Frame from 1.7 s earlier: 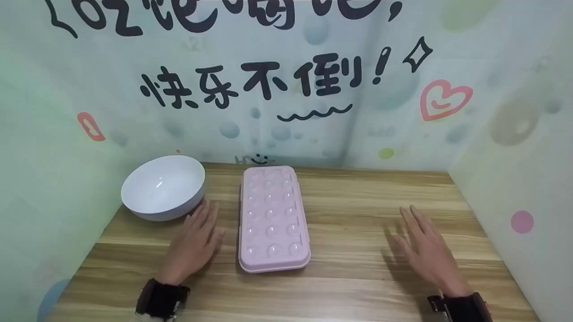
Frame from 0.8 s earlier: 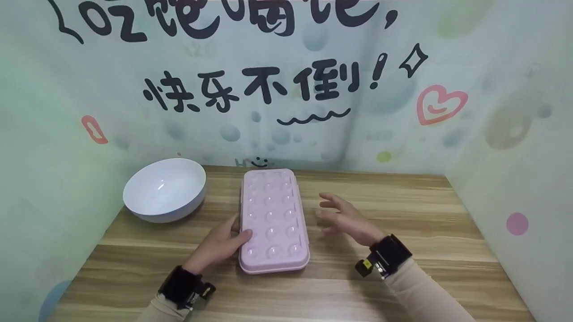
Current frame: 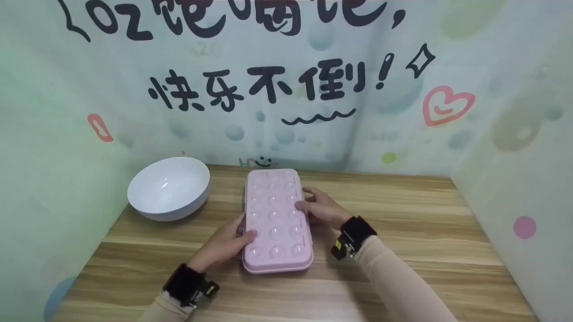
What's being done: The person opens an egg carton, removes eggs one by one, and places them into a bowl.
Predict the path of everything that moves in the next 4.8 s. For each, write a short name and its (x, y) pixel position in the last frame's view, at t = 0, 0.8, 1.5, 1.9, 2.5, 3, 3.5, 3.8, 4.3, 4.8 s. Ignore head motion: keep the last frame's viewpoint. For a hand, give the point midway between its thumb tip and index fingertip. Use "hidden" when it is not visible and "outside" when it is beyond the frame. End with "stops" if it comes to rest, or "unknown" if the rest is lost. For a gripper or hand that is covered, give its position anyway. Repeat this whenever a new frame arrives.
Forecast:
pink plastic egg carton: (277, 220) (293, 220) (318, 221) (324, 221) (324, 222) (325, 222) (323, 222) (325, 221) (336, 215) (349, 208)
left hand: (251, 213) (270, 206) (293, 201) (299, 199) (277, 208) (274, 232) (279, 233) (281, 230) (284, 212) (295, 195)
right hand: (297, 189) (321, 194) (349, 205) (358, 208) (369, 186) (358, 176) (357, 178) (358, 179) (377, 183) (395, 188)

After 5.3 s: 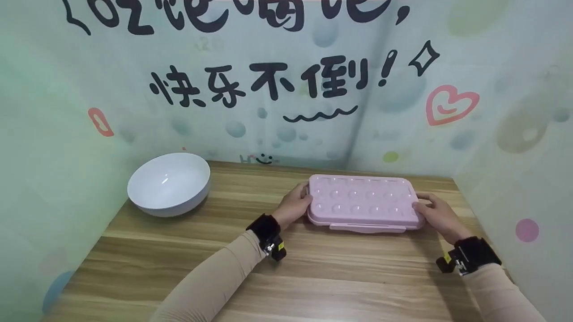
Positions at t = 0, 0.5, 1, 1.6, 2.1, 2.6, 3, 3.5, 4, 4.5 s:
pink plastic egg carton: (364, 204) (372, 206) stops
white bowl: (169, 184) (169, 184) (169, 184) (169, 184) (169, 184) (169, 184) (170, 185) (192, 187) (228, 190) (255, 196)
left hand: (309, 181) (316, 179) (320, 181) (273, 166) (182, 157) (128, 171) (127, 180) (153, 180) (188, 181) (216, 183)
right hand: (412, 193) (422, 199) (425, 198) (407, 187) (355, 188) (309, 195) (303, 196) (295, 194) stops

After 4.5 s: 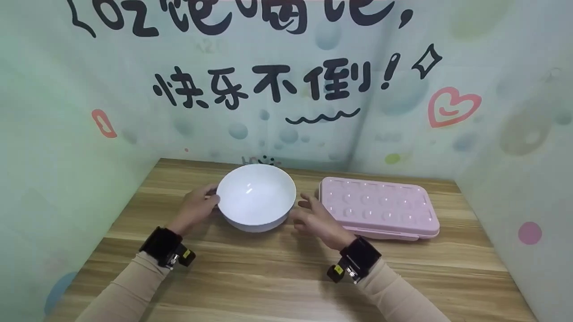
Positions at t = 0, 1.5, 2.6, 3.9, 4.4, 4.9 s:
white bowl: (256, 198) (266, 204) stops
left hand: (218, 185) (237, 176) (349, 216) (356, 209) stops
right hand: (293, 196) (314, 210) (397, 222) (396, 211) stops

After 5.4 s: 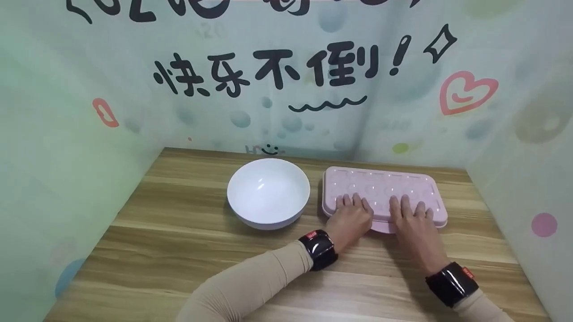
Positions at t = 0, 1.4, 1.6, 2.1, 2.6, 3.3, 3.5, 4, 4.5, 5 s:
pink plastic egg carton: (383, 199) (384, 198) (385, 199) (386, 196) (384, 195) (381, 186) stops
left hand: (363, 197) (330, 192) (330, 192) (329, 194) (332, 201) stops
right hand: (397, 202) (393, 202) (393, 201) (400, 195) (422, 169) (419, 128) stops

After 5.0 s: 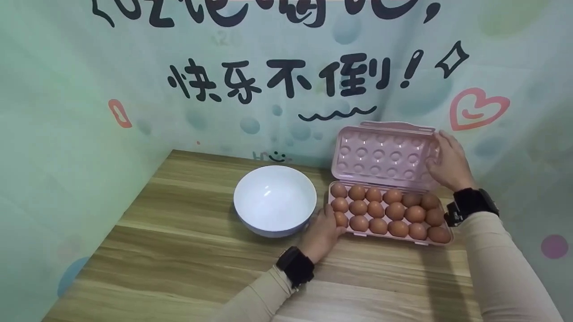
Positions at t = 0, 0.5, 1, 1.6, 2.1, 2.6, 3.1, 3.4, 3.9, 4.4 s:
left hand: (337, 211) (334, 210) (334, 207) (336, 206) (341, 197) (300, 188) (291, 189) stops
right hand: (431, 140) (432, 142) (431, 140) (437, 144) (427, 162) (398, 194) (359, 205) (343, 211) (334, 207) (335, 208)

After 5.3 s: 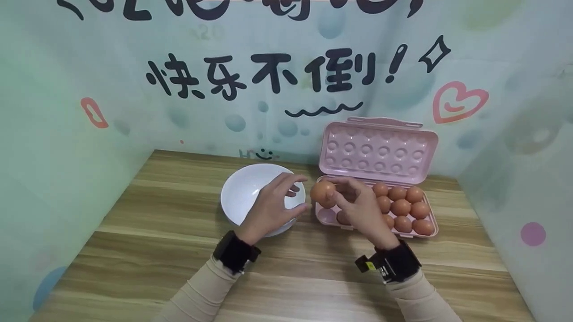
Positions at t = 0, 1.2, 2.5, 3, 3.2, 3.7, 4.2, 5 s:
brown egg: (323, 192) (273, 184) (252, 208) (260, 204) (260, 204) (260, 204) hidden hidden
left hand: (307, 187) (271, 181) (247, 201) (254, 199) (261, 192) (284, 183) (303, 194) (311, 205)
right hand: (325, 181) (341, 178) (347, 185) (349, 189) (348, 192) (340, 205) (340, 209) (345, 210)

